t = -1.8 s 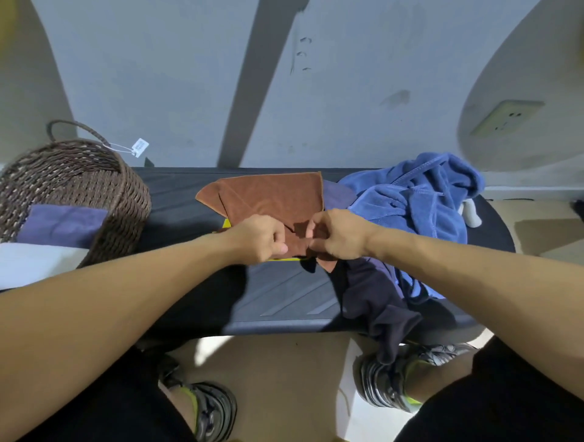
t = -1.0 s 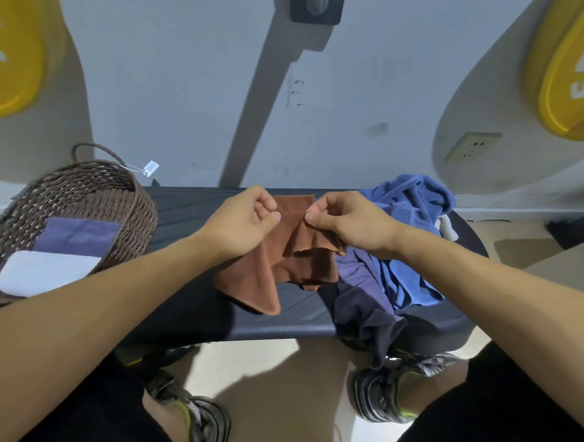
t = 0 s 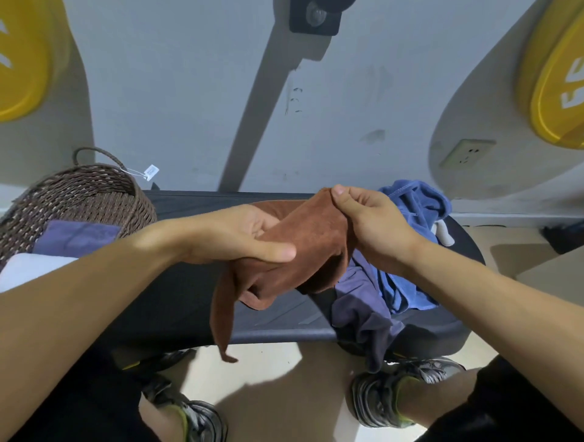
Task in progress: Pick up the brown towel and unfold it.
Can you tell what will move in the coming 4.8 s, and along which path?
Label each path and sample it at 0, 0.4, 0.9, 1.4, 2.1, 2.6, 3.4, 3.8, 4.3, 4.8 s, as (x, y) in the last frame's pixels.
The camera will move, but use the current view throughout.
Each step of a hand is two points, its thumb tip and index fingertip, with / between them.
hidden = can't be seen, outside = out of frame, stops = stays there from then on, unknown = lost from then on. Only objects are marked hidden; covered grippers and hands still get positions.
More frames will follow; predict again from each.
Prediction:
brown towel: (297, 246) (282, 251) (270, 250) (272, 248) (278, 246) (267, 230) (260, 288) (254, 294) (235, 279) (228, 278)
left hand: (297, 249)/(292, 258) (248, 242)/(221, 244) (233, 256)/(216, 263) (263, 299)/(250, 301) (256, 274)/(251, 277) (192, 208)/(192, 206) (201, 331)/(189, 333) (197, 332)/(186, 330) (176, 323)/(156, 330) (164, 329)/(151, 341)
right hand: (335, 187)/(320, 212) (355, 195)/(344, 206) (317, 258)/(326, 257) (326, 296)/(337, 300) (323, 292)/(329, 294) (340, 241)/(343, 228) (311, 265)/(318, 265) (218, 222)/(219, 220) (197, 212)/(201, 209) (222, 227)/(203, 226)

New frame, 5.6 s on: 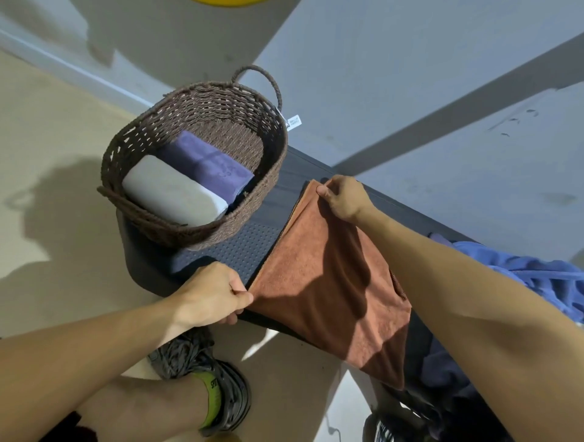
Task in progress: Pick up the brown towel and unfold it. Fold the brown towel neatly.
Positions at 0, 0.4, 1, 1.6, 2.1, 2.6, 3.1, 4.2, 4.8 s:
brown towel: (328, 284) (326, 283) (336, 279) (341, 287) (341, 300) (333, 293) (334, 291) (334, 289) (367, 284)
left hand: (250, 297)/(242, 305) (245, 291)/(232, 296) (251, 289)/(242, 286) (249, 300)/(236, 304) (277, 277)/(257, 279) (307, 215)/(311, 213) (305, 212)/(309, 204) (293, 210)/(300, 203) (318, 201)/(317, 189)
right hand: (318, 185)/(323, 193) (316, 186)/(336, 199) (392, 319)/(419, 329) (378, 375)/(396, 402) (388, 360)/(409, 368) (386, 259)/(402, 252) (410, 259)/(404, 255) (405, 259)/(409, 251) (461, 246)/(463, 257)

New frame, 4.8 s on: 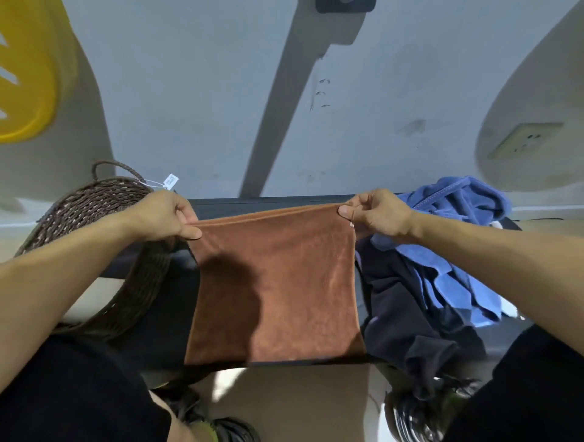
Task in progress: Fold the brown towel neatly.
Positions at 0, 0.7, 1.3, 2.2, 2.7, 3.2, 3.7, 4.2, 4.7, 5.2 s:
brown towel: (276, 287) (294, 248) (277, 262) (270, 274) (273, 275) (274, 272) (272, 276) (271, 278) (273, 304) (270, 292)
left hand: (200, 239)/(194, 230) (173, 200)/(186, 208) (172, 188)/(185, 214) (197, 212)/(197, 224) (222, 221)/(224, 218) (255, 328)/(247, 321) (212, 357)/(210, 335) (207, 337)/(200, 342) (198, 366)/(201, 363) (200, 296)/(187, 320)
right hand: (339, 212)/(347, 220) (395, 170)/(399, 182) (371, 183)/(373, 203) (335, 198)/(333, 206) (333, 208)/(329, 199) (342, 328)/(332, 310) (342, 319)/(337, 308) (356, 316)/(343, 314) (357, 354)/(367, 346) (342, 311)/(348, 317)

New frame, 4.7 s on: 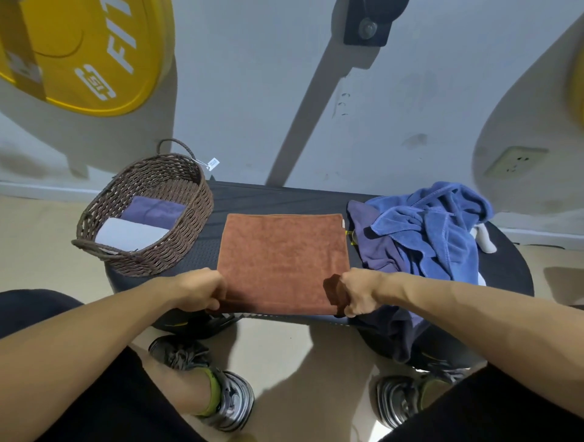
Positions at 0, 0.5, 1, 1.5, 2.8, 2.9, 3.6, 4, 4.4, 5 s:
brown towel: (283, 262) (282, 251) (278, 273) (274, 267) (275, 274) (275, 274) (276, 274) (281, 269) (298, 269) (270, 277)
left hand: (217, 304)/(219, 302) (226, 248)/(214, 264) (217, 282)/(210, 286) (212, 246)/(207, 258) (219, 247)/(212, 245) (228, 251)/(220, 237) (270, 287)/(263, 254) (291, 282)/(282, 253) (309, 285)/(300, 255) (270, 235)/(285, 243)
right hand: (347, 310)/(356, 304) (338, 275)/(342, 280) (343, 292)/(343, 291) (336, 247)/(337, 253) (337, 253)/(348, 264) (335, 253)/(349, 265) (320, 274)/(337, 271) (326, 266)/(325, 260) (346, 258)/(347, 252) (276, 272)/(264, 257)

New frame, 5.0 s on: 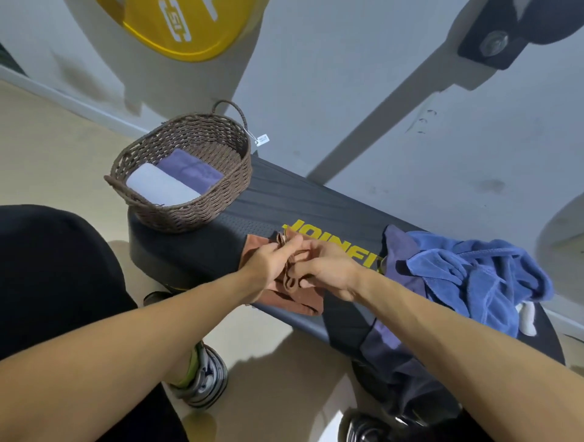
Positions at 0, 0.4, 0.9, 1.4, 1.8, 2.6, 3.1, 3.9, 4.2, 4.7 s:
brown towel: (285, 281) (276, 273) (269, 272) (293, 273) (335, 270) (319, 304) (322, 303) (322, 302) (325, 300) (328, 303)
left hand: (300, 237)/(311, 250) (260, 261)/(253, 264) (254, 260)/(238, 257) (288, 259)/(283, 242) (334, 254)/(329, 235) (301, 281)/(303, 259) (301, 337)/(305, 305) (310, 291)/(302, 290) (309, 276)/(294, 281) (316, 274)/(292, 268)
right hand: (293, 278)/(286, 258) (283, 286)/(287, 259) (275, 293)/(275, 256) (298, 272)/(296, 218) (344, 276)/(362, 266) (367, 285)/(365, 273) (335, 325)/(340, 296) (338, 307)/(347, 311) (347, 297)/(357, 305) (348, 301)/(356, 322)

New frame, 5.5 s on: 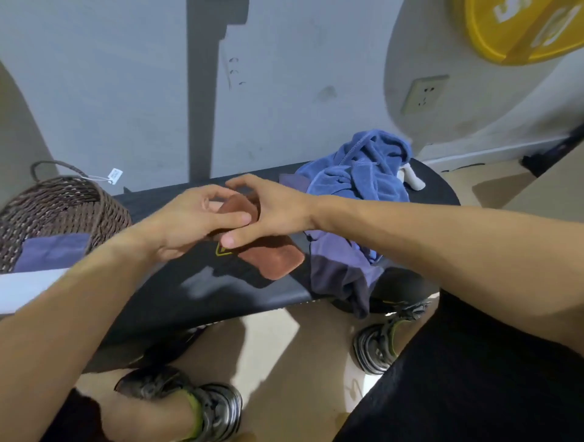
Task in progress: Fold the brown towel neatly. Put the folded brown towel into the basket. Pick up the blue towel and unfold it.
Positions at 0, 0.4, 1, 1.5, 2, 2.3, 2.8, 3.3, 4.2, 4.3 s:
brown towel: (260, 242) (169, 243) (47, 197) (54, 221) (61, 219) (65, 215) stops
blue towel: (358, 187) (358, 187) (358, 187) (358, 187) (358, 187) (358, 187) (358, 187) (365, 216) (278, 225) (269, 222)
left hand: (249, 221)/(247, 202) (145, 219)/(168, 193) (47, 237)/(33, 228) (62, 268)/(54, 237) (61, 261)/(55, 237) (62, 225)/(64, 221) (284, 194)/(287, 195) (358, 193)/(354, 185) (243, 176)/(231, 168) (233, 167)/(220, 161)
right hand: (225, 241)/(230, 191) (187, 272)/(179, 237) (53, 192)/(58, 183) (71, 213)/(69, 215) (76, 209)/(84, 200) (83, 175)/(84, 168) (357, 188)/(356, 187) (360, 205)/(369, 206) (249, 175)/(247, 172) (235, 169)/(232, 167)

